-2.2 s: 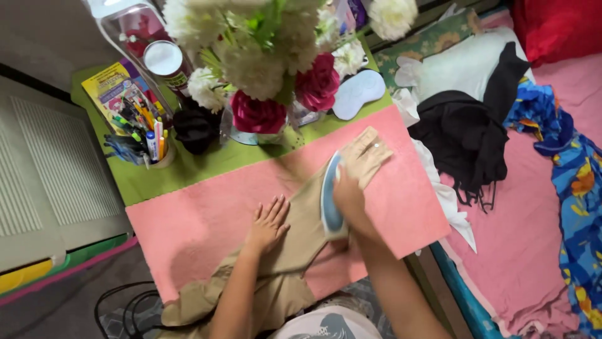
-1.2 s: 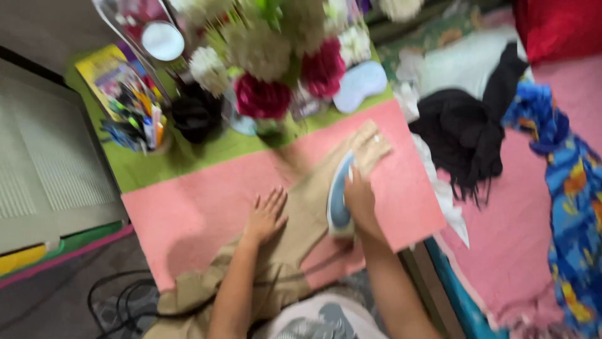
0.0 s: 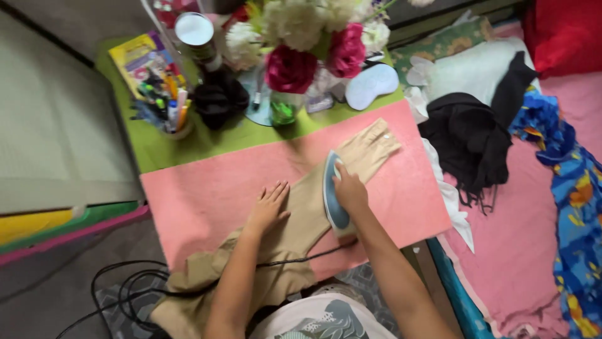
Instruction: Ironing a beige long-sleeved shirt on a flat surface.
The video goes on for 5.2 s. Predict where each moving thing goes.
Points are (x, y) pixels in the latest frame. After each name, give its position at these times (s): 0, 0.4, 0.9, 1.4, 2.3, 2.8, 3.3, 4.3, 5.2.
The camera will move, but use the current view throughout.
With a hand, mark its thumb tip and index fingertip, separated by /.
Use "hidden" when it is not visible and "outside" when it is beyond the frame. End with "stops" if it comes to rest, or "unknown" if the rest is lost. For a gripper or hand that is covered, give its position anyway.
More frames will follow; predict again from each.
blue and white clothes iron: (337, 196) (328, 192) (316, 217) (296, 241) (272, 253) (292, 244) (318, 220) (380, 170) (385, 164)
beige long-sleeved shirt: (280, 245) (274, 247) (274, 244) (267, 249) (258, 261) (266, 255) (266, 253) (278, 242) (276, 244)
left hand: (289, 213)/(286, 184) (249, 236)/(238, 232) (237, 240)/(229, 237) (237, 238)/(231, 235) (230, 239)/(222, 240) (232, 238)/(223, 237) (231, 237)/(223, 235) (238, 237)/(229, 236) (232, 240)/(222, 239)
right hand: (333, 178)/(337, 163) (326, 177)/(331, 162) (311, 201)/(315, 185) (288, 226)/(289, 208) (267, 256)/(252, 246) (289, 240)/(273, 224) (313, 209)/(315, 190) (392, 147)/(402, 136) (398, 148)/(409, 135)

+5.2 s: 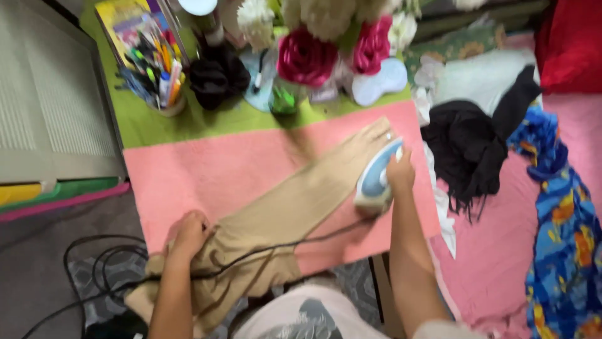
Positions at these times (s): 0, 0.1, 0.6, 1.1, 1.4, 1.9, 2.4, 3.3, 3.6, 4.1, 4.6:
blue and white clothes iron: (378, 175) (386, 173) (352, 185) (360, 168) (360, 162) (364, 160) (367, 176) (358, 187) (367, 188) (380, 178) (383, 180)
right hand: (393, 161)/(405, 149) (400, 151)/(412, 143) (356, 166)/(364, 152) (369, 147)/(379, 136) (372, 141)/(383, 130) (373, 137)/(385, 124) (380, 157)/(391, 147) (370, 167)/(380, 158) (377, 169)/(388, 159) (399, 159)/(410, 152) (399, 158)/(411, 149)

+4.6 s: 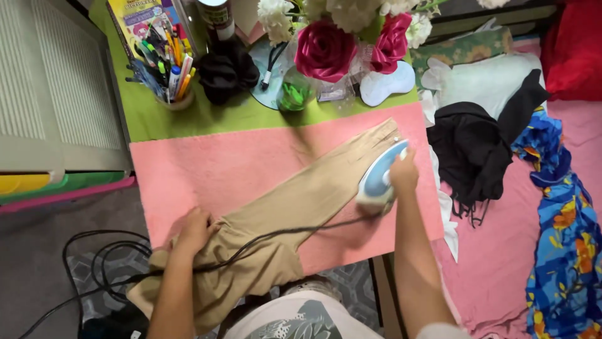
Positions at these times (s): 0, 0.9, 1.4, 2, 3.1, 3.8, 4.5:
blue and white clothes iron: (381, 176) (352, 217) (349, 222) (360, 173) (318, 234) (67, 215) (143, 181)
beige long-sleeved shirt: (262, 240) (258, 247) (260, 244) (260, 243) (246, 248) (202, 276) (210, 273)
left hand: (219, 225)/(209, 223) (206, 224)/(200, 218) (213, 230)/(204, 226) (211, 224)/(203, 219) (216, 223)/(206, 220) (92, 288)/(94, 281) (188, 258)/(187, 249)
right hand: (398, 154)/(410, 146) (355, 190)/(365, 178) (349, 200)/(358, 185) (376, 131)/(387, 122) (336, 204)/(345, 190) (178, 179)/(176, 141) (214, 168)/(218, 150)

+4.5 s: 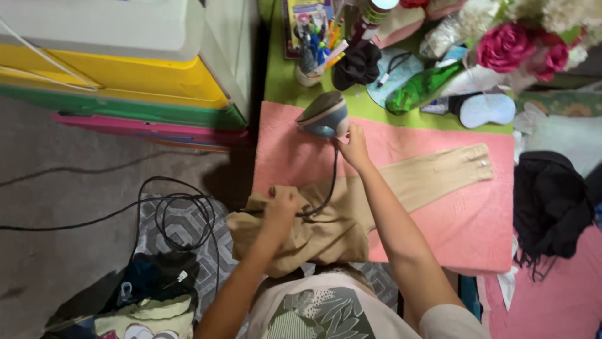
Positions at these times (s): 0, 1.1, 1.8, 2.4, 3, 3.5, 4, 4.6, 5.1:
blue and white clothes iron: (325, 117) (349, 131) stops
beige long-sleeved shirt: (315, 226) (316, 234) outside outside outside outside outside (432, 320) (385, 254)
left hand: (291, 210)/(295, 201) (322, 216)/(328, 185) outside outside outside (471, 267)/(472, 239) outside (406, 338)/(398, 311) (332, 237)/(324, 222)
right hand: (333, 140)/(343, 124) (376, 227)/(373, 221) (383, 248)/(371, 248) outside outside outside outside (531, 250)/(524, 236) (458, 252)/(468, 249)

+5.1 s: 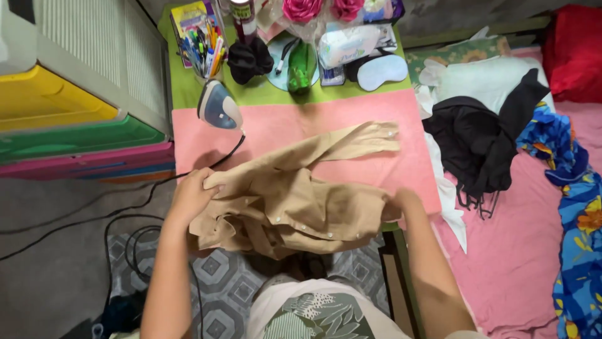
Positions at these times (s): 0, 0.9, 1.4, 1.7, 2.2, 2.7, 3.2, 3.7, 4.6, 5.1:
beige long-sleeved shirt: (296, 202) (356, 196) (301, 201) (298, 201) (290, 185) (304, 194) (336, 155) (310, 184) (302, 182) (311, 182)
left hand: (222, 186)/(215, 176) (210, 143)/(205, 127) (210, 207)/(206, 190) (219, 227)/(224, 209) (209, 179)/(205, 165) (208, 173)/(206, 171) (202, 148)/(202, 144) (204, 171)/(193, 171) (206, 190)/(203, 181) (225, 204)/(222, 195)

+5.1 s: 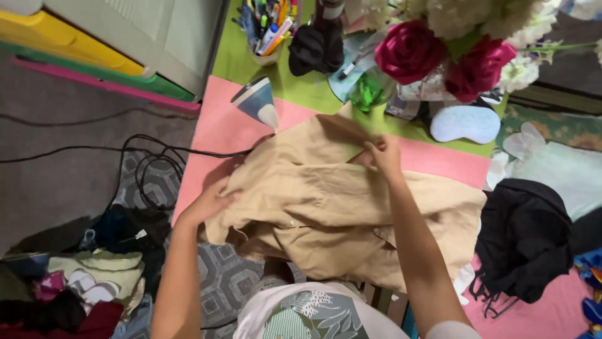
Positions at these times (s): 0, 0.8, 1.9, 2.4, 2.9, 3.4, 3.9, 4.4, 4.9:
beige long-sleeved shirt: (339, 209) (334, 205) (349, 208) (353, 204) (336, 197) (333, 211) (349, 208) stops
left hand: (238, 197)/(240, 182) (251, 156)/(240, 134) (212, 247)/(214, 251) (246, 170)/(234, 156) (230, 150)/(222, 139) (204, 179)/(205, 164) (325, 138)/(308, 125) (295, 110)/(296, 99) (327, 159)/(323, 130)
right hand: (369, 142)/(381, 132) (352, 68)/(357, 54) (423, 299)/(417, 296) (463, 275)/(459, 277) (443, 242)/(447, 241) (461, 252)/(464, 254) (483, 203)/(480, 202) (485, 203)/(487, 203) (463, 198)/(469, 186)

